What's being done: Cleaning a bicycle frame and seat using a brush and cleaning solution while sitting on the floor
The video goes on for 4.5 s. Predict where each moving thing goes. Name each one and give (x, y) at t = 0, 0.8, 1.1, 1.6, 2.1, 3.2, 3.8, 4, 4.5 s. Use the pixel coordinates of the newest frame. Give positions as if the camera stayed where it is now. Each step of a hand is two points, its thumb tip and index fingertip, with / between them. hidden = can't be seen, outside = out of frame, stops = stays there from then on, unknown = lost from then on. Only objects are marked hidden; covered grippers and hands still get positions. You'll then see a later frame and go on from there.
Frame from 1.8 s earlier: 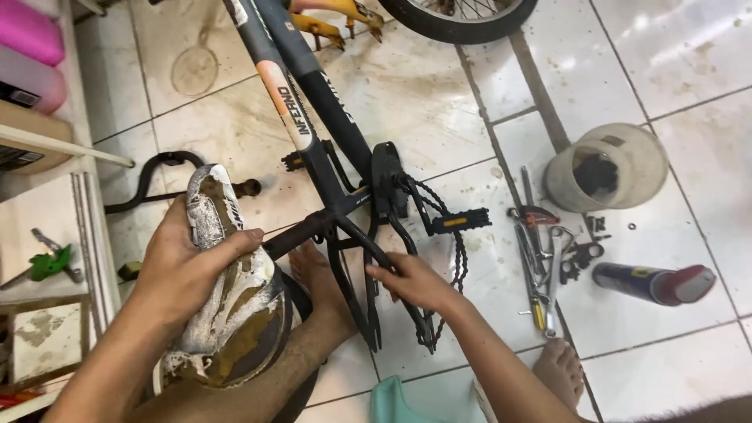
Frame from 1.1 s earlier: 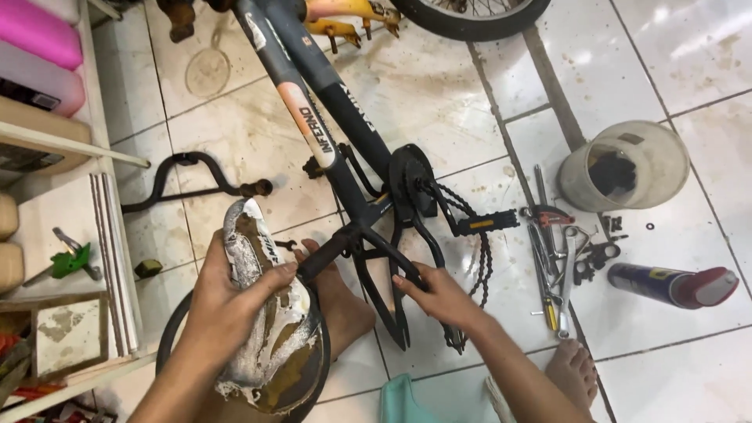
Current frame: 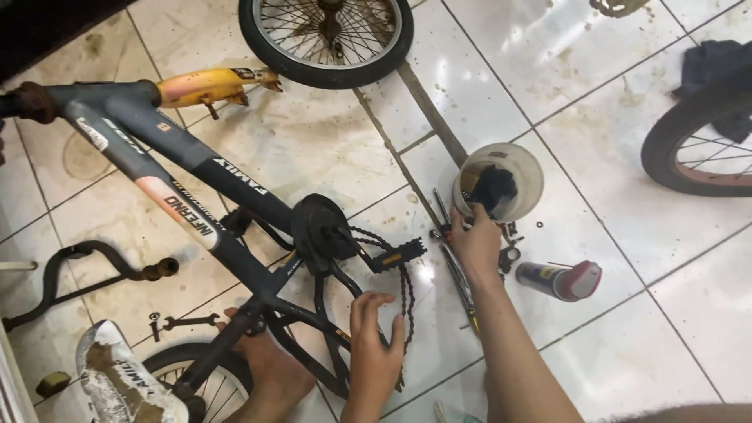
translucent plastic tub: (498, 184) (442, 168) (361, 215) (395, 305) (403, 320) (441, 310) (447, 313) stops
dark cleaning rag: (492, 188) (432, 181) (338, 241) (382, 361) (402, 390) (421, 350) (419, 331) (421, 322) (433, 339)
left hand: (398, 315)/(397, 304) (365, 324)/(363, 308) (310, 333)/(317, 308) (370, 369)/(338, 334) (380, 381)/(349, 345) (410, 371)/(387, 330) outside outside (408, 347)/(410, 329)
right hand: (454, 209)/(465, 203) (409, 216)/(408, 208) (342, 265)/(348, 267) (389, 385)/(388, 371) (402, 415)/(405, 396) (442, 384)/(451, 362) (422, 342)/(418, 324) (417, 343)/(404, 312) (422, 339)/(441, 327)

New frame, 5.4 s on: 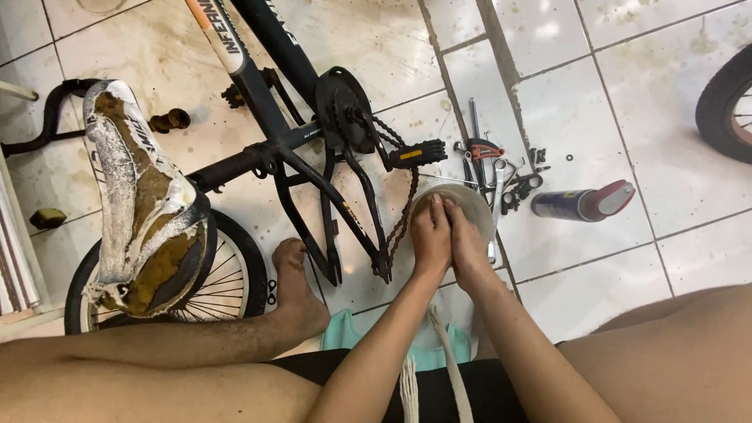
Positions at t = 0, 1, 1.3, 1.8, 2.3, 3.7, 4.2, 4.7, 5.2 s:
dark cleaning rag: hidden hidden hidden (440, 213) (446, 205) (273, 150) (305, 156) (292, 118) (220, 175)
left hand: (437, 197)/(450, 208) (403, 184)/(461, 186) (411, 187)/(455, 190) (418, 185)/(446, 190) (383, 261)/(368, 227) (146, 108)/(97, 48) (145, 96)/(95, 55) (133, 82)/(94, 57) (113, 75)/(108, 61)
right hand: (441, 199)/(439, 208) (462, 182)/(457, 197) (471, 190)/(470, 205) (445, 206)/(449, 199) (447, 191)/(454, 187) (287, 162)/(270, 143) (295, 163)/(292, 142) (281, 113)/(280, 102) (220, 185)/(195, 162)

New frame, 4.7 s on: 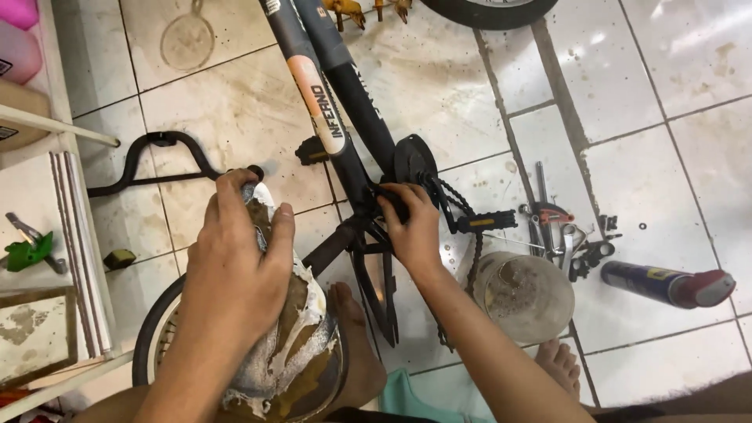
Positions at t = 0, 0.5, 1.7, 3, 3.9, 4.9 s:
dark cleaning rag: (391, 203) (344, 279) (416, 260) (421, 306) (439, 323) (451, 329)
left hand: (291, 207)/(247, 174) (278, 204)/(262, 180) (291, 211)/(261, 180) (312, 242)/(258, 190) (327, 247)/(262, 191) (321, 236)/(277, 187)
right hand: (382, 199)/(380, 187) (342, 287)/(323, 267) (405, 264)/(405, 241) (423, 325)/(421, 307) (433, 331)/(438, 313) (456, 336)/(451, 312)

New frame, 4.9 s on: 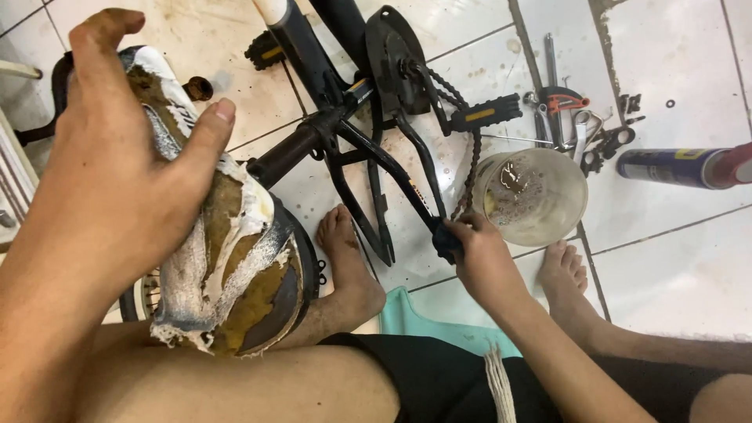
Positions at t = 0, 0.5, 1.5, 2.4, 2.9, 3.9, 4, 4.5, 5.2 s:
black bicycle frame with torn saddle: (317, 73) (325, 81) (299, 59) (284, 29) (277, 21) (243, 44) (234, 48) (239, 56) (234, 66)
dark cleaning rag: (445, 240) (441, 234) (406, 139) (422, 180) (397, 127) (356, 151) (352, 171) (333, 182) (351, 178)
left hand: (226, 106)/(138, 27) (233, 116)/(134, 32) (233, 126)/(123, 23) (230, 106)/(128, 10) (225, 95)/(124, 1) (208, 96)/outside (201, 104)/(86, 4) (210, 94)/(98, 9) (197, 91)/(109, 17)
right hand: (451, 247)/(444, 221) (458, 237)/(441, 213) (414, 148)/(404, 123) (445, 190)/(422, 167) (433, 135)/(394, 116) (358, 175)/(335, 155) (356, 194)/(332, 175) (354, 212)/(320, 193) (344, 187)/(345, 150)

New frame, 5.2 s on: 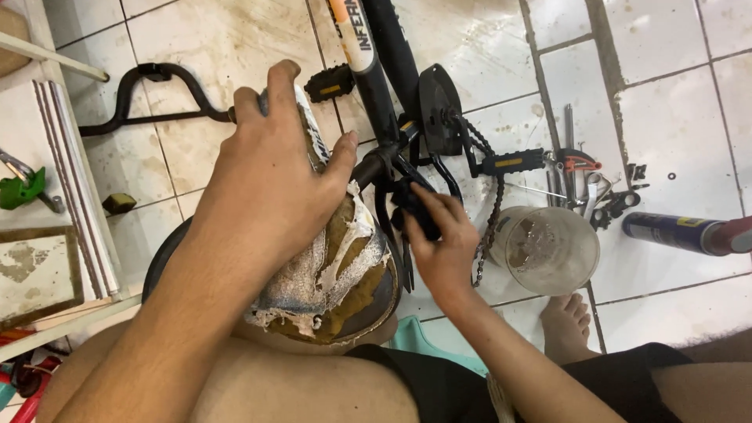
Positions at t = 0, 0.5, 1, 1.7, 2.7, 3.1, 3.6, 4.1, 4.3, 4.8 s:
black bicycle frame with torn saddle: (382, 115) (385, 121) (388, 143) (401, 148) (403, 158) (412, 144) (410, 141) (407, 139) (403, 136) (397, 126)
dark cleaning rag: (416, 207) (392, 221) (395, 228) (408, 270) (412, 237) (413, 256) (420, 255) (420, 254) (408, 236) (412, 192)
left hand: (359, 131)/(296, 70) (358, 141)/(296, 73) (366, 165)/(280, 75) (356, 193)/(279, 117) (378, 223)/(286, 126) (383, 218)/(287, 111) (384, 216)/(292, 112) (380, 214)/(289, 105) (380, 216)/(284, 105) (383, 207)/(284, 104)
right hand: (408, 214)/(415, 184) (393, 244)/(378, 219) (387, 233)/(378, 216) (408, 287)/(396, 275) (408, 234)/(412, 224) (409, 254)/(414, 248) (421, 246)/(419, 243) (416, 251)/(417, 245) (405, 236)/(408, 222) (409, 190)/(410, 182)

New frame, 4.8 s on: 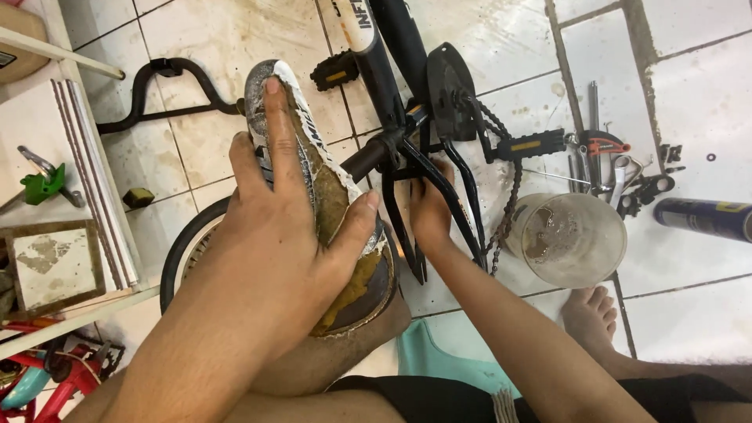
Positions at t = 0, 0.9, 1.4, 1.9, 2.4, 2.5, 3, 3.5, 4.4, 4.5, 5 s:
black bicycle frame with torn saddle: (387, 99) (401, 86) (415, 81) (400, 74) (394, 57) (394, 56) (381, 31) (380, 3) (353, 15) (346, 10) (335, 0)
dark cleaning rag: (421, 179) (503, 196) (445, 155) (421, 135) (501, 116) (470, 115) (441, 88) (442, 62) (376, 28) (372, 26) (332, 10)
left hand: (373, 189)/(266, 80) (375, 191)/(266, 74) (386, 191)/(270, 71) (378, 195)/(272, 86) (372, 191)/(265, 83) (377, 193)/(267, 83) (323, 150)/(234, 11) (327, 111)/outside (316, 151)/(244, 22) (313, 153)/(242, 36) (312, 160)/(248, 44)
right hand: (418, 177)/(418, 168) (521, 186)/(502, 187) (465, 185)/(436, 161) (463, 182)/(436, 154) (502, 124)/(509, 110) (459, 128)/(459, 102) (444, 125)/(432, 107) (435, 111)/(432, 74) (384, 52)/outside (378, 55)/outside (335, 30)/outside

